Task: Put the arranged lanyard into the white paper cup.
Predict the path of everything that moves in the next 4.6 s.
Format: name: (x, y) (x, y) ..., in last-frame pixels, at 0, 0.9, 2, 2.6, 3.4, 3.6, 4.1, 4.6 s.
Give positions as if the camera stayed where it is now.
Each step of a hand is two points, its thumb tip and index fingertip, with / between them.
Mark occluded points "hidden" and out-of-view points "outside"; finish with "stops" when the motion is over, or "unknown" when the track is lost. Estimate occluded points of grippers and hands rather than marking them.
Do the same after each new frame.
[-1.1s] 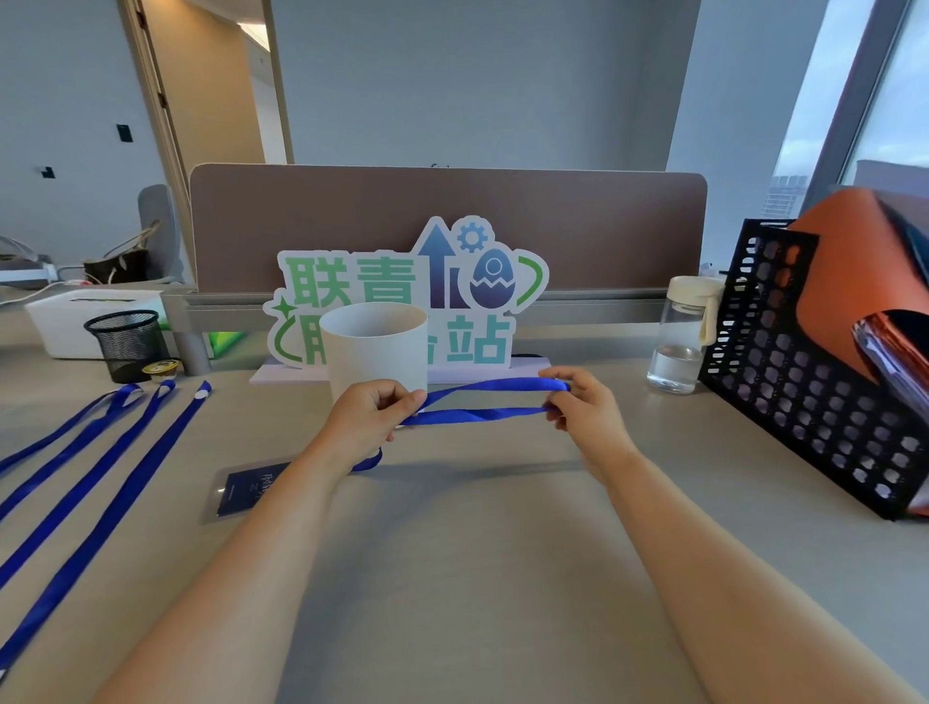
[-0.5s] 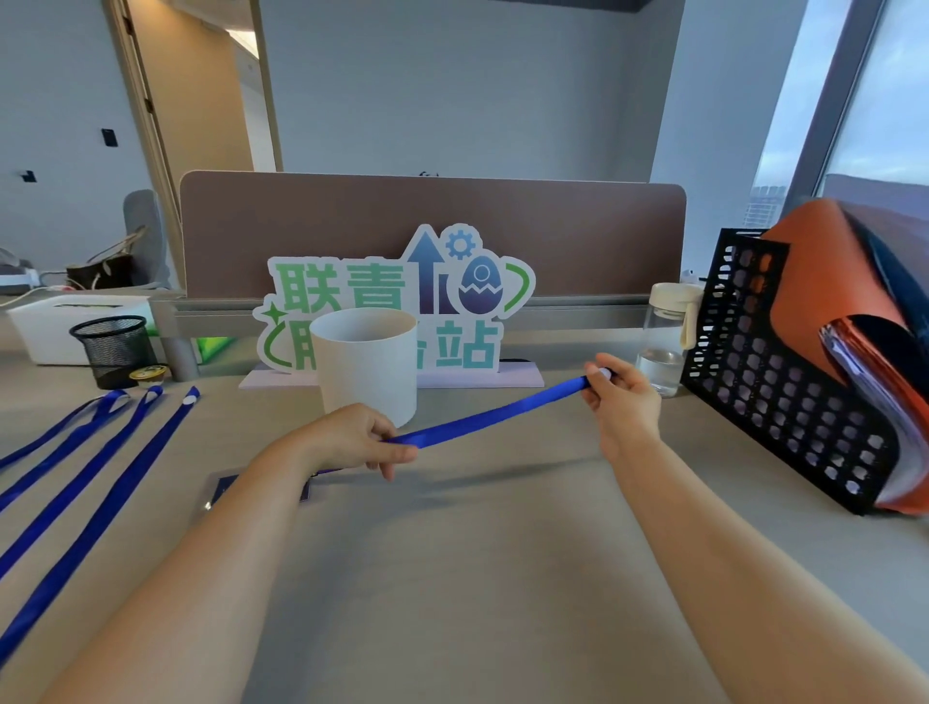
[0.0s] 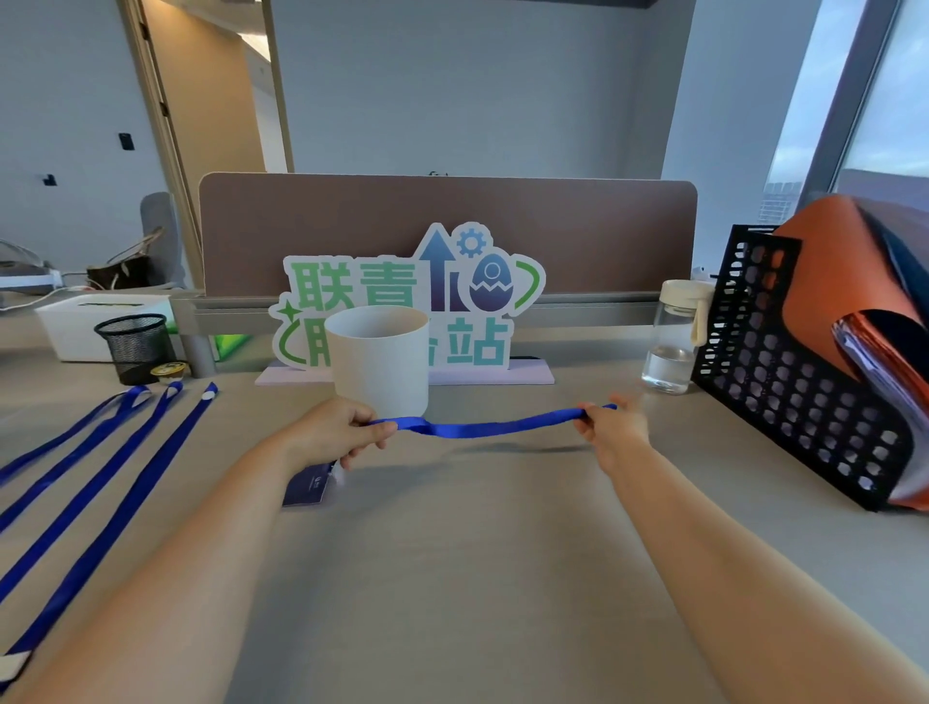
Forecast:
blue lanyard with navy badge: (436, 430) (337, 417) (24, 505) (94, 559) (106, 553) (106, 544) (136, 526) (146, 511)
left hand: (393, 426)/(380, 452) (328, 431)/(319, 421) outside/(21, 581) outside/(56, 682) outside/(45, 658) outside/(48, 668) (135, 507)/(133, 497) (134, 460)/(169, 463)
right hand: (587, 407)/(605, 397) (345, 378)/(348, 382) (57, 383)/(77, 399) (125, 460)/(139, 476) (124, 468)/(139, 476) (136, 430)/(139, 437) (153, 417)/(153, 418) (135, 414)/(124, 428)

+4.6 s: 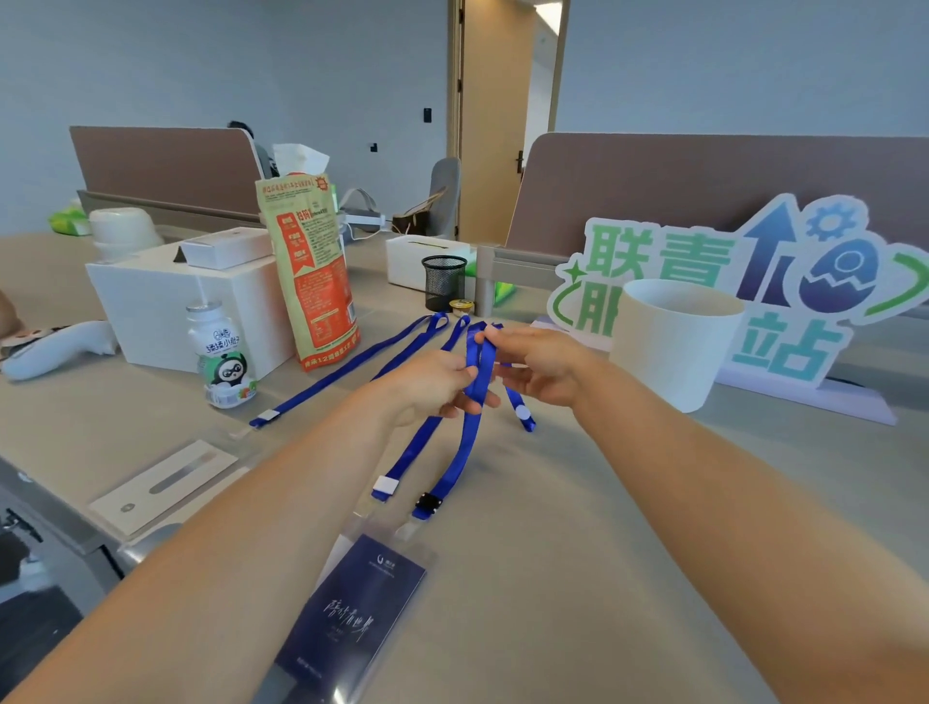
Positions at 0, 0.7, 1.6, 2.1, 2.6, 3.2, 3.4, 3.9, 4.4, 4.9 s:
blue lanyard with navy badge: (473, 412) (475, 408) (471, 437) (469, 441) (470, 440) (473, 439) (474, 440) (464, 438) (460, 442) (455, 446)
left hand: (473, 369)/(491, 379) (491, 433)/(477, 400) (445, 498)/(433, 466) (464, 433)/(471, 424) (480, 417)/(483, 423) (498, 406)/(509, 391) (498, 406)/(510, 388) (492, 400)/(501, 381) (495, 400)/(500, 380) (451, 453)/(427, 437)
right hand: (482, 332)/(476, 342) (498, 291)/(494, 285) (508, 361)/(507, 343) (509, 378)/(511, 365) (508, 379)/(501, 373) (512, 367)/(514, 361) (515, 363)/(516, 354) (501, 366)/(510, 351) (506, 363)/(513, 355) (460, 413)/(458, 407)

